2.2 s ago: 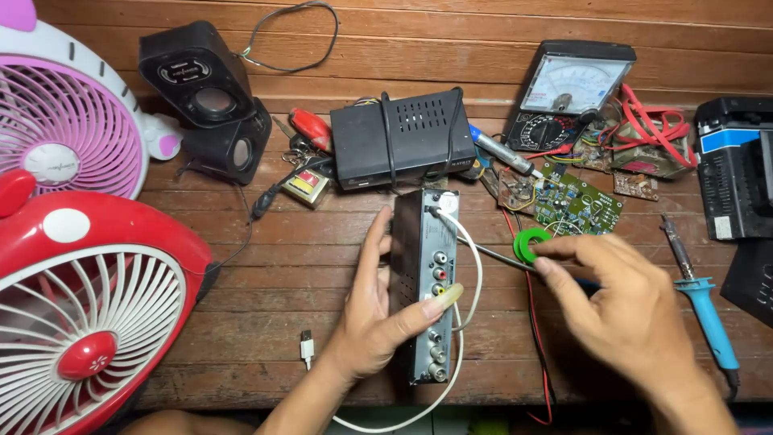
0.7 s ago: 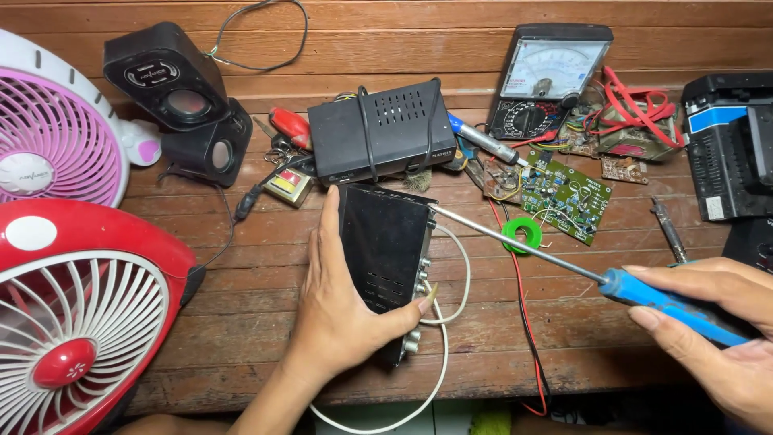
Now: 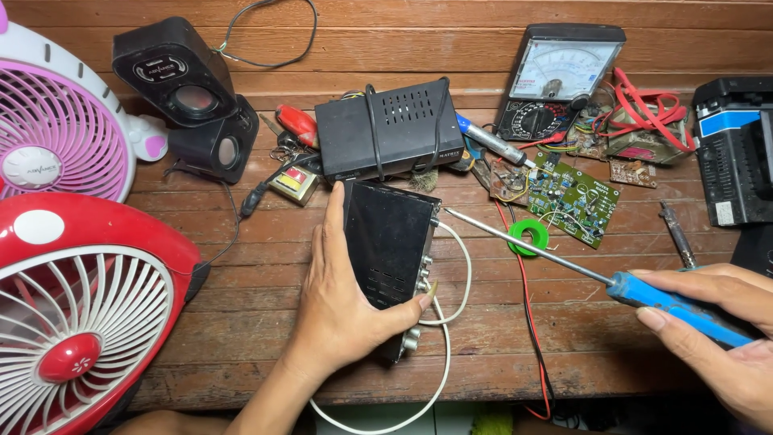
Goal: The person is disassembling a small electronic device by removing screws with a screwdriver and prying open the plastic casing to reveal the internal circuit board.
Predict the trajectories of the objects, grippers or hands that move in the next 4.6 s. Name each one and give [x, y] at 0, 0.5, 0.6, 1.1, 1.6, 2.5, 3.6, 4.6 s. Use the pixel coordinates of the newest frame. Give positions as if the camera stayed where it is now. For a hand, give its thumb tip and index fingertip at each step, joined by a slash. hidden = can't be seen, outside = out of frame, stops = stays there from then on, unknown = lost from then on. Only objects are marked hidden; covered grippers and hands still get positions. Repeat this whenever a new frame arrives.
black set-top box with blue circuit board and white USB cable: [389, 268] [389, 269] [389, 269] [388, 263] [389, 258] [395, 263] [394, 262] [343, 234]
black vented set-top box cover: [385, 260] [385, 260] [385, 261] [388, 257] [388, 252] [395, 256] [395, 255] [320, 226]
blue-handled screwdriver: [626, 288] [620, 287] [620, 288] [616, 288] [598, 268] [588, 270] [586, 264] [597, 283]
small black screw: hidden [440, 209] [440, 209] [442, 220] [441, 213] [443, 219] [451, 215] [440, 241]
left hand: [428, 297]/[332, 185] [429, 295]/[334, 185] [428, 296]/[335, 186] [411, 305]/[343, 182] [414, 293]/[348, 179] [421, 290]/[357, 185] [421, 292]/[358, 185] [378, 244]/[269, 185]
right hand: [646, 314]/[639, 276] [640, 315]/[631, 274] [639, 313]/[631, 275] [650, 296]/[634, 254] [623, 264]/[656, 299] [585, 291]/[614, 269] [579, 284]/[603, 268] [608, 303]/[599, 274]

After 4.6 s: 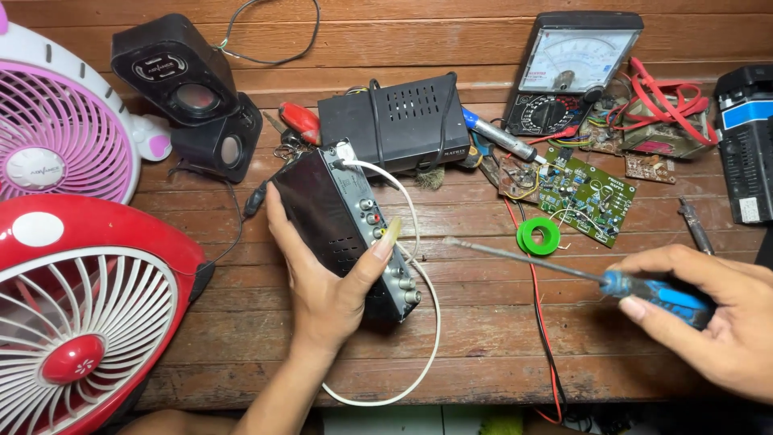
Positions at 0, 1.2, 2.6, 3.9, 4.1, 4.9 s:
black set-top box with blue circuit board and white USB cable: [348, 234] [337, 221] [346, 197] [346, 190] [353, 191] [355, 192]
black vented set-top box cover: [324, 226] [328, 219] [341, 199] [341, 192] [348, 194] [350, 193]
blue-handled screwdriver: [614, 284] [579, 304] [582, 279] [575, 280] stops
small black screw: hidden [410, 288] [417, 259] stops
left hand: [384, 244]/[272, 184] [409, 244]/[250, 190] [418, 218]/[256, 174] [416, 212]/[262, 156] [420, 216]/[269, 158] [420, 217]/[275, 155]
right hand: [625, 306]/[616, 275] [586, 324]/[588, 298] [572, 302]/[624, 290] [562, 305]/[620, 281] [573, 290]/[618, 299] [566, 299]/[602, 300]

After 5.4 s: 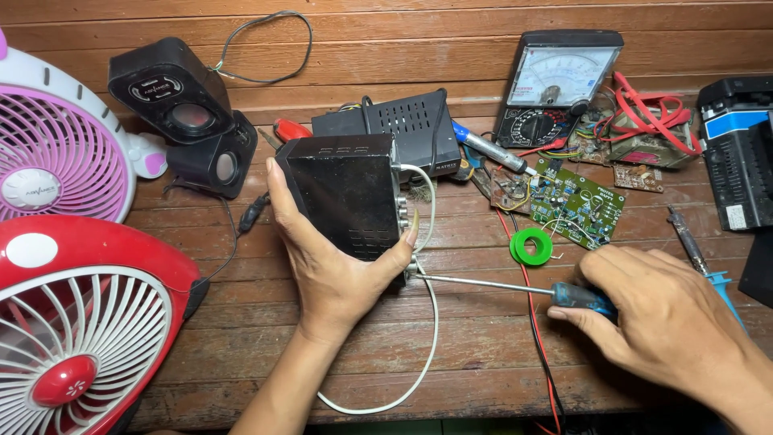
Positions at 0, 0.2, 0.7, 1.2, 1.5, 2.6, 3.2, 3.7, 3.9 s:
black set-top box with blue circuit board and white USB cable: [347, 207] [347, 205] [349, 208] [336, 202] [332, 205] [357, 215] [370, 215] [344, 240] [329, 250]
black vented set-top box cover: [342, 208] [342, 206] [344, 209] [330, 202] [325, 202] [349, 214] [363, 218] [332, 240] [315, 248]
blue-handled screwdriver: [568, 294] [566, 296] [565, 296] [577, 282] [571, 288] [586, 294] stops
small black screw: [412, 275] [412, 276] [412, 279] hidden hidden [437, 278] [447, 272] hidden hidden
left hand: [411, 232]/[271, 174] [412, 231]/[269, 173] [414, 231]/[274, 174] [399, 220]/[254, 169] [399, 215]/[252, 170] [425, 233]/[270, 196] [434, 240]/[295, 210] [393, 251]/[280, 213] [364, 256]/[271, 220]
right hand: [555, 314]/[605, 302] [551, 317]/[598, 300] [561, 306]/[594, 312] [566, 305]/[607, 289] [561, 302]/[595, 288] [442, 283]/[446, 282] [451, 270]/[456, 276] [482, 246]/[491, 245] [458, 256]/[472, 251]

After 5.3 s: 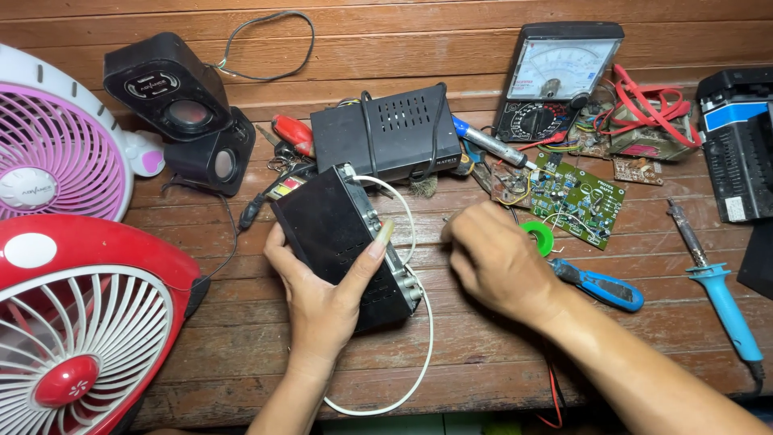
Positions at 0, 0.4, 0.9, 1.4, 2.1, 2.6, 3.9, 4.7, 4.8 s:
black set-top box with blue circuit board and white USB cable: [347, 248] [379, 266] [400, 277] [422, 286] [416, 289] [423, 264] [450, 270] stops
black vented set-top box cover: [336, 248] [373, 264] [400, 272] [425, 292] [419, 296] [423, 264] [450, 267] [456, 271] [459, 265]
left hand: [379, 246]/[295, 218] [418, 272]/[324, 224] [428, 283]/[351, 225] [428, 285]/[384, 242] [400, 273]/[369, 236] [405, 276]/[359, 242] [391, 264]/[386, 245] [413, 281]/[378, 242] [414, 282]/[379, 243]
right hand: [459, 243]/[456, 243] [496, 226]/[489, 220] [497, 225]/[487, 220] [335, 256]/[312, 249] [317, 231]/[315, 230] [491, 308]/[505, 262] [472, 301]/[497, 232] [511, 255]/[514, 247] [515, 251]/[520, 242]

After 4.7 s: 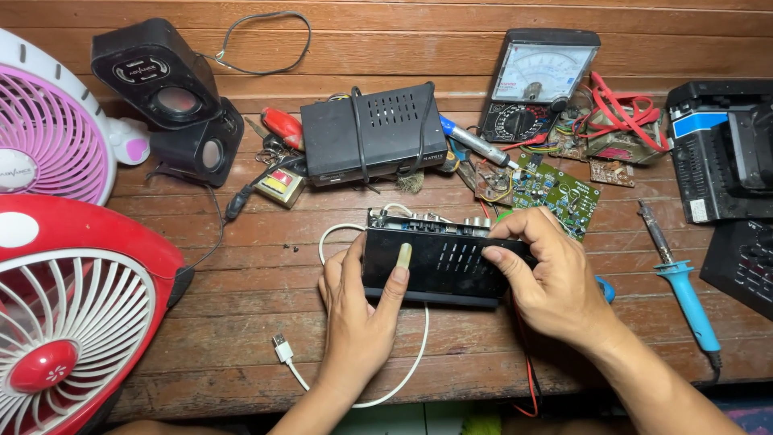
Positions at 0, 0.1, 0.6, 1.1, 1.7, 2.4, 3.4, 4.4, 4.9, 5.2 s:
black set-top box with blue circuit board and white USB cable: [432, 260] [434, 261] [432, 259] [433, 257] [441, 272] [458, 296] [490, 341] [435, 269] [420, 255] [417, 254]
black vented set-top box cover: [441, 263] [444, 258] [518, 189] [566, 177] [567, 181] [523, 207] [489, 240] [502, 241] [502, 241] [508, 262]
left hand: [399, 273]/[365, 235] [399, 273]/[366, 236] [428, 289]/[357, 234] [430, 301]/[411, 283] [413, 294]/[420, 305] [415, 313]/[428, 323] [431, 348]/[448, 370] [399, 306]/[408, 308] [395, 296]/[397, 297] [395, 294]/[396, 295]
right hand: [493, 248]/[496, 241] [497, 245]/[502, 236] [580, 202]/[590, 194] [628, 195]/[642, 196] [630, 196]/[640, 193] [577, 204]/[590, 194] [524, 197]/[527, 200] [569, 201]/[583, 183] [469, 348]/[512, 250] [489, 312]/[513, 232]

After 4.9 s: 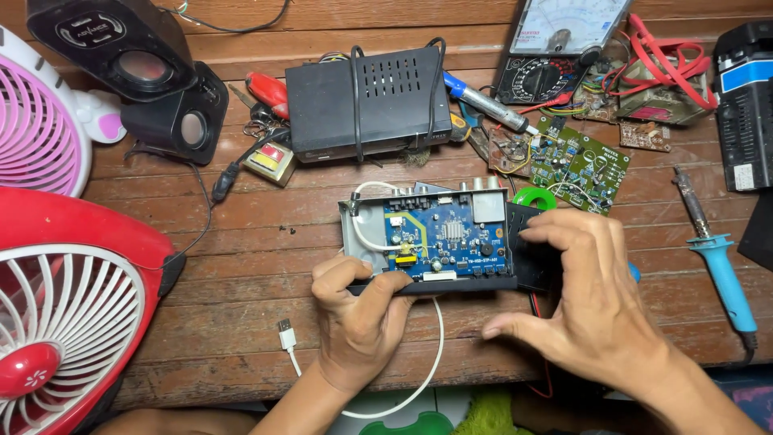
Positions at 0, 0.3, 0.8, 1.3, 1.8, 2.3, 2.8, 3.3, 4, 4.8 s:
black set-top box with blue circuit board and white USB cable: [429, 238] [426, 237] [443, 253] [441, 249] stops
black vented set-top box cover: [529, 248] [527, 243] [490, 183] [495, 177] stops
left hand: [402, 282]/[404, 284] [402, 280]/[403, 282] [408, 290]/[416, 291] [408, 286]/[416, 286] [441, 298]/[419, 269] [364, 252]/[355, 204] [360, 249]/[356, 204] [361, 246]/[353, 205] [355, 244]/[352, 207] [351, 244]/[352, 207]
right hand: [484, 339]/[533, 233] [505, 297]/[533, 210] [531, 238]/[525, 164] [557, 228]/[568, 202] [501, 263]/[500, 228] [511, 257]/[514, 230] [504, 256]/[509, 228] [505, 256]/[511, 230] [502, 256]/[502, 225] [501, 256]/[498, 226]

